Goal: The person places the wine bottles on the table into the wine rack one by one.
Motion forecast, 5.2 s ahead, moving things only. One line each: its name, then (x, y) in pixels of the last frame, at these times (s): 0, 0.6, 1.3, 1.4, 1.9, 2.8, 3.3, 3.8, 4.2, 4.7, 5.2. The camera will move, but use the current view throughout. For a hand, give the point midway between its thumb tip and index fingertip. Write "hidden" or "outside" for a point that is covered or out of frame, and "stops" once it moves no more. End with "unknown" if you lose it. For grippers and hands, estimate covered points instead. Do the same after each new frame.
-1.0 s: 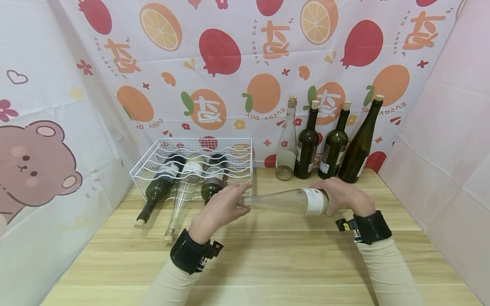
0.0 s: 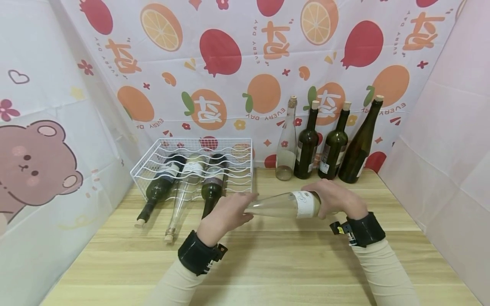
clear wine bottle with white and yellow label: (279, 206) (276, 209) (275, 211) (274, 212) (271, 210) (258, 209) (245, 210) (230, 212) (216, 215) (205, 216) (203, 214)
left hand: (243, 209) (263, 211) (266, 213) (266, 213) (263, 211) (247, 210) (233, 211) (216, 214) (203, 217) (189, 219) (185, 216)
right hand: (298, 209) (295, 212) (293, 213) (293, 212) (289, 210) (289, 203) stops

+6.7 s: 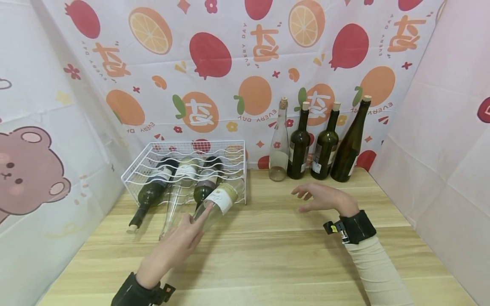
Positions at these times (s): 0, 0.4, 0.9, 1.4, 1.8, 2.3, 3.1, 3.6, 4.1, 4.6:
clear wine bottle with white and yellow label: (207, 213) (210, 210) (213, 204) (216, 200) (218, 196) (219, 194) (224, 190) (226, 189) stops
left hand: (193, 219) (197, 215) (202, 209) (206, 202) (208, 197) (209, 193) (213, 189) (215, 190) (218, 188) (219, 189)

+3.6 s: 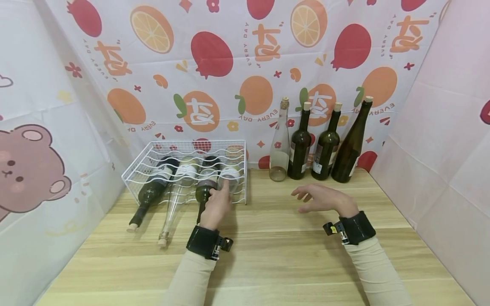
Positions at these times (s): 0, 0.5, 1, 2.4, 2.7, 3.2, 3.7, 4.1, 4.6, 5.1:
left hand: (215, 189) (218, 187) (220, 189) (220, 192) (219, 194) (219, 204) (217, 220) (217, 223) (217, 222) (215, 219)

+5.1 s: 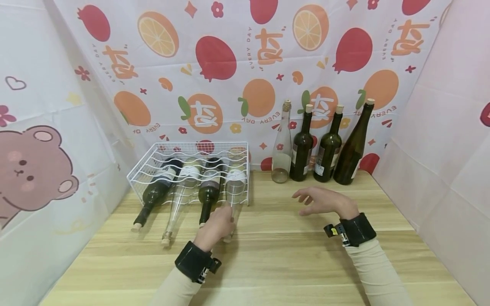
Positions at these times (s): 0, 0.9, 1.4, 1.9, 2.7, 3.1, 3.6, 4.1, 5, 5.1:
left hand: (217, 219) (220, 219) (222, 210) (225, 210) (237, 228) (236, 240) (233, 241) stops
right hand: (283, 208) (282, 208) (282, 208) (282, 207) (275, 181) (275, 173) (268, 169) (263, 164) stops

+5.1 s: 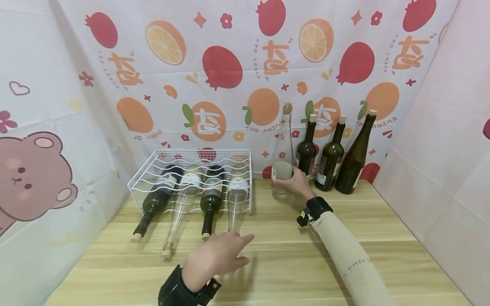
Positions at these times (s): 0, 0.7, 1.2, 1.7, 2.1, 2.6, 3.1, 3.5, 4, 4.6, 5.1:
clear wine bottle with white label: (283, 155) (287, 158) (297, 161) (296, 165) (286, 176) (282, 190) (279, 196) (277, 200) (275, 204) (275, 213) (272, 220)
left hand: (237, 251) (238, 252) (238, 250) (237, 247) (237, 247) (238, 247) (242, 246) (241, 246) (242, 245) (240, 238) (241, 224)
right hand: (267, 175) (275, 182) (286, 187) (290, 189) (292, 193) (294, 200) (293, 204) (293, 205) (291, 208) (289, 214) (287, 221)

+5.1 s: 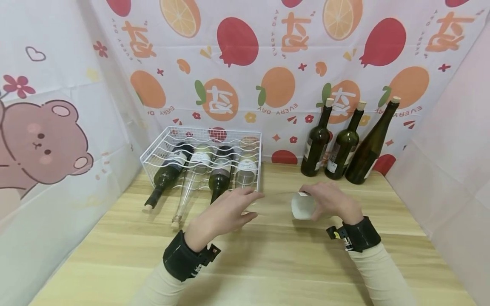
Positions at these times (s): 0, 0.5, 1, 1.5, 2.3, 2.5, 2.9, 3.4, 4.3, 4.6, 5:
clear wine bottle with white label: (279, 205) (277, 209) (277, 214) (275, 211) (270, 205) (267, 203) (263, 197) (250, 183) (237, 173) (236, 171) (228, 167)
left hand: (248, 207) (250, 211) (253, 215) (251, 213) (243, 207) (241, 205) (236, 199) (223, 189) (208, 178) (206, 177) (197, 173)
right hand: (294, 208) (294, 212) (294, 216) (291, 214) (297, 206) (299, 205) (304, 210) (298, 213) stops

